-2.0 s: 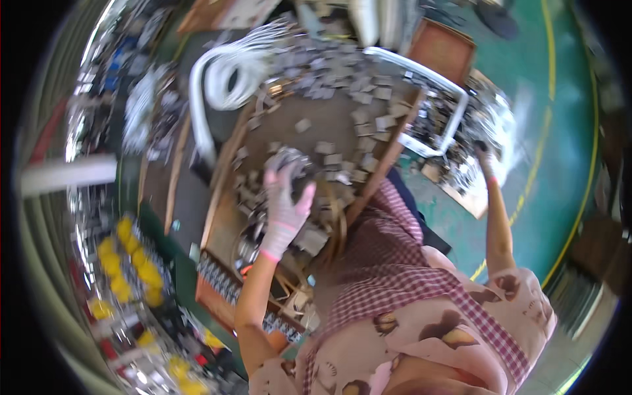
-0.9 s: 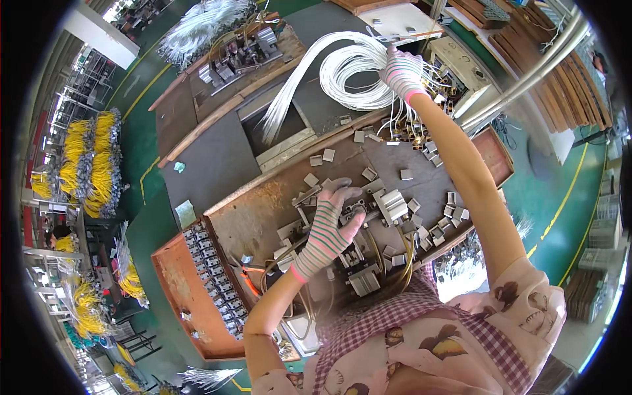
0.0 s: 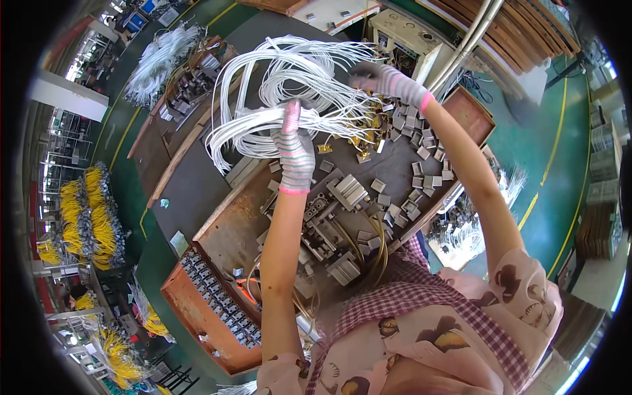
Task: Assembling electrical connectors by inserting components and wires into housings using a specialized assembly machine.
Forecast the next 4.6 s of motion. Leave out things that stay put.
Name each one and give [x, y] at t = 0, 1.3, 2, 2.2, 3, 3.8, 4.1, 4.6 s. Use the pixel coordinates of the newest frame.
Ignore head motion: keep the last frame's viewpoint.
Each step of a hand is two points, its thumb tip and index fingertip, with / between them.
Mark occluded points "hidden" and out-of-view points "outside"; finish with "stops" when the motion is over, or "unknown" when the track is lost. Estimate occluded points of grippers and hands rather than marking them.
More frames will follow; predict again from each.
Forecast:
bunch of white wires with yellow ends: [286, 120] [289, 167] [288, 193] [283, 147] [320, 102] hidden hidden hidden
left hand: [291, 104]/[296, 101] [274, 151]/[280, 146] [267, 177]/[277, 181] [280, 120]/[291, 119] [351, 126]/[346, 123] [291, 229]/[297, 213] [258, 307]/[244, 301] [254, 330]/[245, 335]
right hand: [350, 82]/[351, 74] [327, 107]/[326, 100] [332, 99]/[330, 87] [322, 127]/[312, 113] [349, 110]/[344, 103] [349, 247]/[334, 241] [364, 233]/[351, 225] [371, 210]/[362, 205]

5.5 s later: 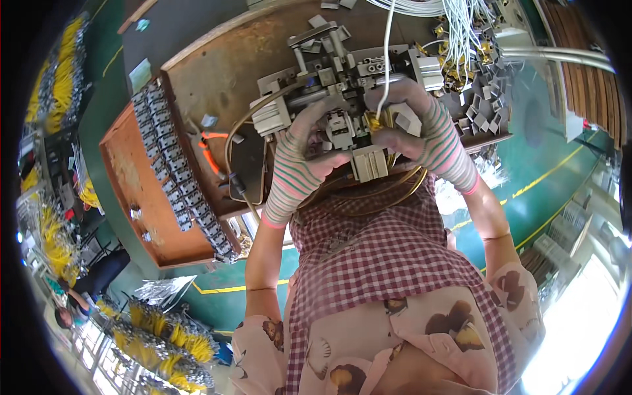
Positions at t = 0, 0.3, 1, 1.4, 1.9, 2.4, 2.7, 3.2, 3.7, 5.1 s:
white wire with yellow terminal: [385, 84] [372, 74] [377, 75] [366, 70] [356, 51] [341, 52] [372, 35] [365, 52] [252, 28] [252, 28]
grey connector housing: [339, 130] [357, 121] [361, 127] [367, 128] [364, 104] [355, 101] [355, 79] [360, 99] [256, 63] [256, 63]
left hand: [351, 161]/[326, 99] [379, 151]/[355, 80] [374, 151]/[351, 90] [375, 141]/[354, 107] [366, 123]/[339, 91] [338, 128]/[346, 102] [335, 125]/[341, 104] [337, 131]/[346, 106] [346, 106]/[342, 75] [177, 236]/[161, 228]
right hand: [381, 141]/[377, 103] [373, 134]/[373, 92] [370, 134]/[370, 94] [375, 157]/[365, 92] [372, 124]/[353, 76] [355, 113]/[344, 65] [356, 82]/[351, 72] [362, 119]/[354, 70] [445, 80]/[465, 60] [469, 114]/[462, 100]

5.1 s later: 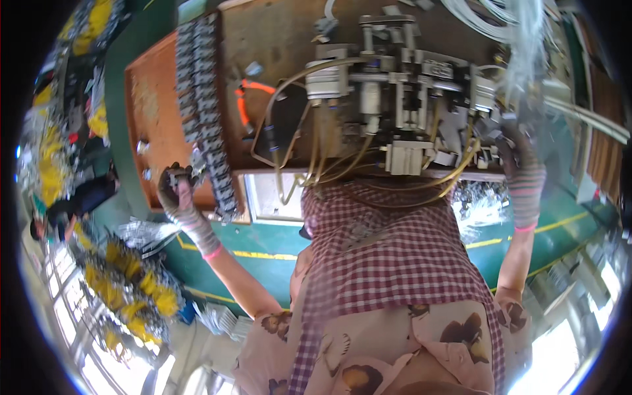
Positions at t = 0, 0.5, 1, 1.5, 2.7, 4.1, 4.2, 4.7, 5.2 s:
white wire with yellow terminal: hidden [453, 110] [463, 101] [463, 96] [426, 47] outside stops
grey connector housing: [178, 176] [400, 131] [413, 150] [414, 139] [408, 95] [321, 29] stops
left hand: [183, 180]/[168, 168] [413, 160]/[404, 102] [428, 179]/[411, 94] [417, 173]/[408, 92] [388, 122]/[401, 97] [266, 14]/outside [243, 40]/[239, 23] [185, 157]/[179, 153] [154, 164]/[155, 150]
right hand: [507, 143]/[505, 128] [434, 163]/[442, 127] [425, 149]/[441, 116] [423, 156]/[436, 118] [408, 113]/[416, 68] [536, 104]/[541, 97] [545, 126]/[544, 117] [509, 141]/[501, 125] [527, 176]/[529, 162]

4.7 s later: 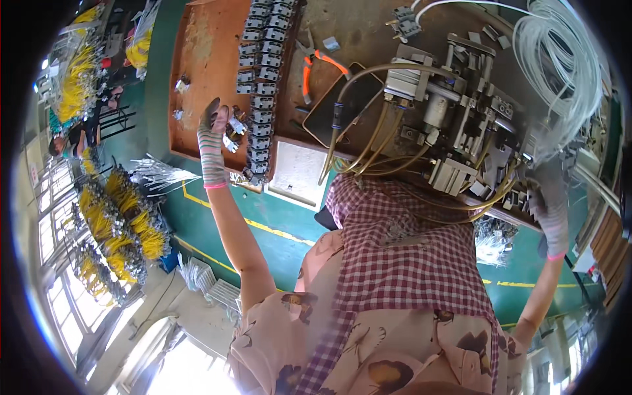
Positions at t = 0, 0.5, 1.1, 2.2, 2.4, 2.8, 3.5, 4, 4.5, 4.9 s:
white wire with yellow terminal: hidden hidden [543, 162] [532, 135] [527, 128] [523, 118] [496, 83] [500, 83] [493, 88] [470, 51]
grey connector housing: hidden [193, 99] [454, 135] [479, 154] [479, 150] [474, 140] [468, 119] [470, 116] [466, 115] [450, 83]
left hand: [222, 108]/[216, 102] [190, 104]/[195, 90] [454, 156]/[451, 97] [461, 163]/[483, 109] [470, 175]/[488, 117] [469, 166]/[478, 111] [443, 139]/[465, 115] [442, 131]/[461, 113] [489, 123]/[485, 101] [230, 68]/[218, 64]
right hand: [536, 191]/[534, 174] [546, 227]/[551, 215] [504, 210]/[513, 172] [476, 172]/[505, 134] [470, 163]/[501, 127] [470, 149]/[500, 121] [457, 132]/[478, 99] [506, 140]/[534, 115] [522, 195]/[535, 178] [528, 206]/[536, 199]

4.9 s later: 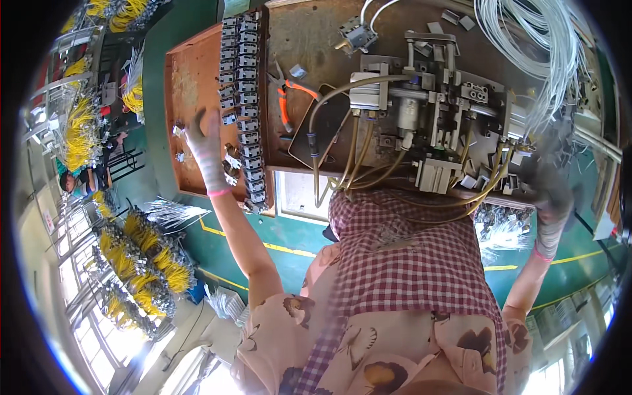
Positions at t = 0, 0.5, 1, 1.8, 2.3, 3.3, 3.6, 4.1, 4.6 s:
white wire with yellow terminal: [435, 45] [385, 9] stops
white wire with yellow terminal: hidden hidden [503, 114] [474, 75] [468, 65] [400, 11] stops
white wire with yellow terminal: hidden hidden hidden hidden hidden hidden hidden [490, 129] [506, 131]
grey connector housing: [415, 82] [377, 48] stops
grey connector housing: hidden [209, 125] [456, 150] [446, 122] [445, 111] hidden hidden hidden hidden
grey connector housing: hidden hidden hidden hidden hidden hidden hidden [197, 115] [457, 159]
left hand: [217, 110]/[206, 107] [215, 133]/[201, 117] [459, 177]/[457, 104] [441, 135]/[433, 97] [418, 134]/[437, 114] [243, 38]/[228, 29] [222, 104]/[221, 105] [194, 130]/[194, 102] [459, 192]/[460, 104]
right hand: [524, 190]/[531, 181] [535, 172]/[533, 147] [458, 160]/[477, 128] [444, 139]/[453, 97] [448, 123]/[459, 84] [540, 187]/[531, 169] [547, 184]/[542, 172] [460, 186]/[465, 142] [455, 178]/[481, 146]

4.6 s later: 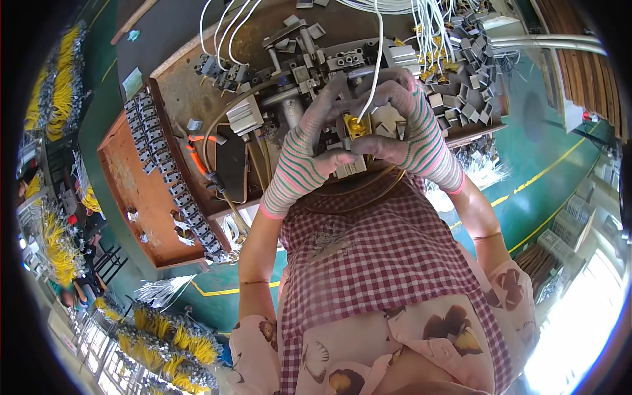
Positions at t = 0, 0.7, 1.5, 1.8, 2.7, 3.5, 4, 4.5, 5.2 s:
white wire with yellow terminal: [376, 77] [345, 68] [334, 43] [338, 44] hidden hidden hidden hidden hidden
white wire with yellow terminal: hidden hidden hidden hidden hidden [352, 64] [348, 72] [340, 62] [339, 44]
grey connector housing: [342, 133] [340, 128] [328, 95] [327, 93] hidden hidden hidden hidden hidden
grey connector housing: hidden hidden hidden hidden hidden [319, 127] [334, 134] [336, 124] [331, 95]
left hand: [361, 163]/[330, 79] [347, 136]/[330, 109] [314, 126]/[324, 99] [307, 114]/[305, 85] [144, 172]/[142, 174] [324, 157]/[295, 88] [350, 155]/[320, 94] [344, 141]/[321, 99] [316, 132]/[327, 99]
right hand: [355, 152]/[363, 107] [347, 159]/[338, 94] [337, 110]/[327, 73] [401, 67]/[421, 32] [447, 102]/[442, 95] [336, 141]/[334, 89] [340, 142]/[342, 100] [344, 158]/[331, 94] [336, 112]/[324, 66]

